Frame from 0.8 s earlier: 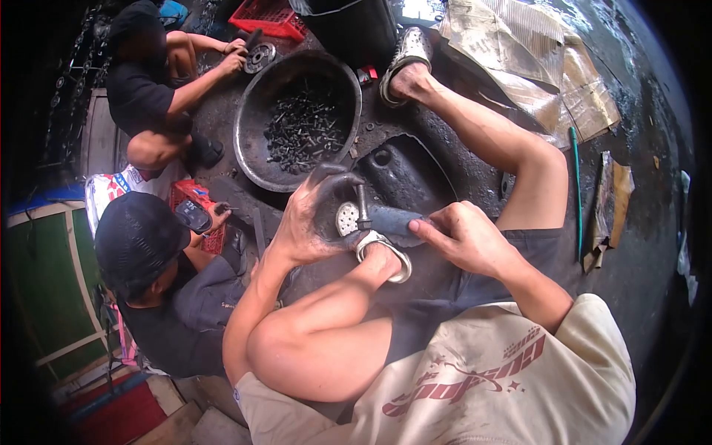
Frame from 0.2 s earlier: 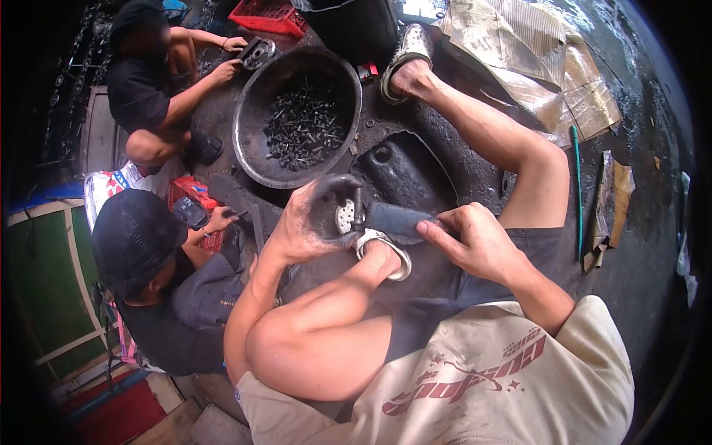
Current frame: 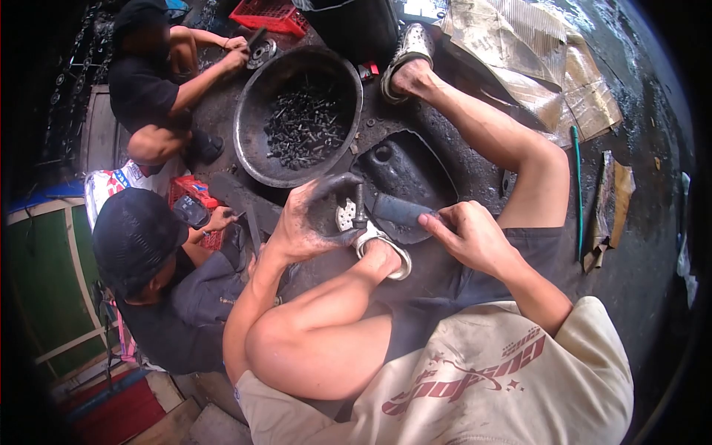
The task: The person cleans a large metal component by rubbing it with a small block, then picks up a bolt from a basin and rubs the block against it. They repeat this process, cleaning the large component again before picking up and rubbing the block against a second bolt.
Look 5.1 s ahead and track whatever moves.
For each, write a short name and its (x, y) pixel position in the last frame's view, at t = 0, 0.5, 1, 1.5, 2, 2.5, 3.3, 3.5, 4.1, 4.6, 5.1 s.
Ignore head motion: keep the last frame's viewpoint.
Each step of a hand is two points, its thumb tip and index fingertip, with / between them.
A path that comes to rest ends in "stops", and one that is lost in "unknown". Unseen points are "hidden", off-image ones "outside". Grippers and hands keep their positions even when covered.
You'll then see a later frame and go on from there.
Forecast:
dark metal bolt: (359, 206) (363, 204) (367, 214) (365, 206) (357, 199) (367, 201) (354, 197) (355, 198) (344, 203) (343, 186) (338, 213)
blue-gray abrasive block: (404, 212) (399, 204) (393, 209) (410, 202) (384, 220) (408, 175) (388, 213) (392, 212) (392, 179) (351, 216) (397, 227)
left hand: (358, 235)/(353, 181) (362, 234)/(358, 181) (366, 242)/(364, 193) (365, 244)/(362, 188) (357, 235)/(355, 174) (366, 232)/(364, 174) (352, 225)/(348, 169) (352, 228)/(347, 170) (340, 237)/(349, 177) (335, 246)/(344, 177) (343, 249)/(350, 174)
right hand: (423, 221)/(443, 235) (416, 212)/(438, 228) (402, 215)/(424, 237) (415, 211)/(431, 234) (390, 223)/(409, 242) (408, 187)/(413, 215) (407, 224)/(424, 243) (413, 222)/(436, 239) (411, 196)/(416, 230) (370, 230)/(386, 251) (405, 238)/(408, 252)

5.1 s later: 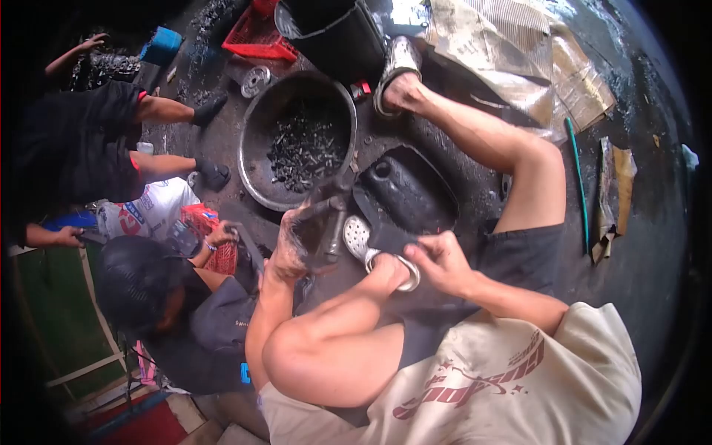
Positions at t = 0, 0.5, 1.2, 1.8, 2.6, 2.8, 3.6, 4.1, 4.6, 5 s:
dark metal bolt: (336, 234) hidden hidden (359, 220) (355, 205) (357, 209) (365, 221) (359, 225) (347, 206) (351, 231)
blue-gray abrasive block: (396, 241) (365, 235) (401, 203) (386, 232) (384, 214) (385, 215) (405, 194) (376, 192) (379, 208) (392, 205)
left hand: (344, 266)/(344, 196) (356, 271)/(364, 211) (355, 251)/(354, 190) (356, 244)/(352, 194) (349, 222)/(343, 199) (349, 223)/(347, 206) (349, 220)/(361, 220) (358, 218)/(366, 212) (348, 218)/(355, 220) (343, 221)/(352, 215)
right hand: (403, 251)/(408, 264) (379, 246)/(398, 252) (422, 221)/(444, 238) (398, 237)/(429, 250) (400, 220)/(427, 231) (401, 218)/(425, 225) (417, 202)/(440, 222) (390, 200)/(410, 221) (386, 213)/(405, 223) (402, 207)/(420, 220)

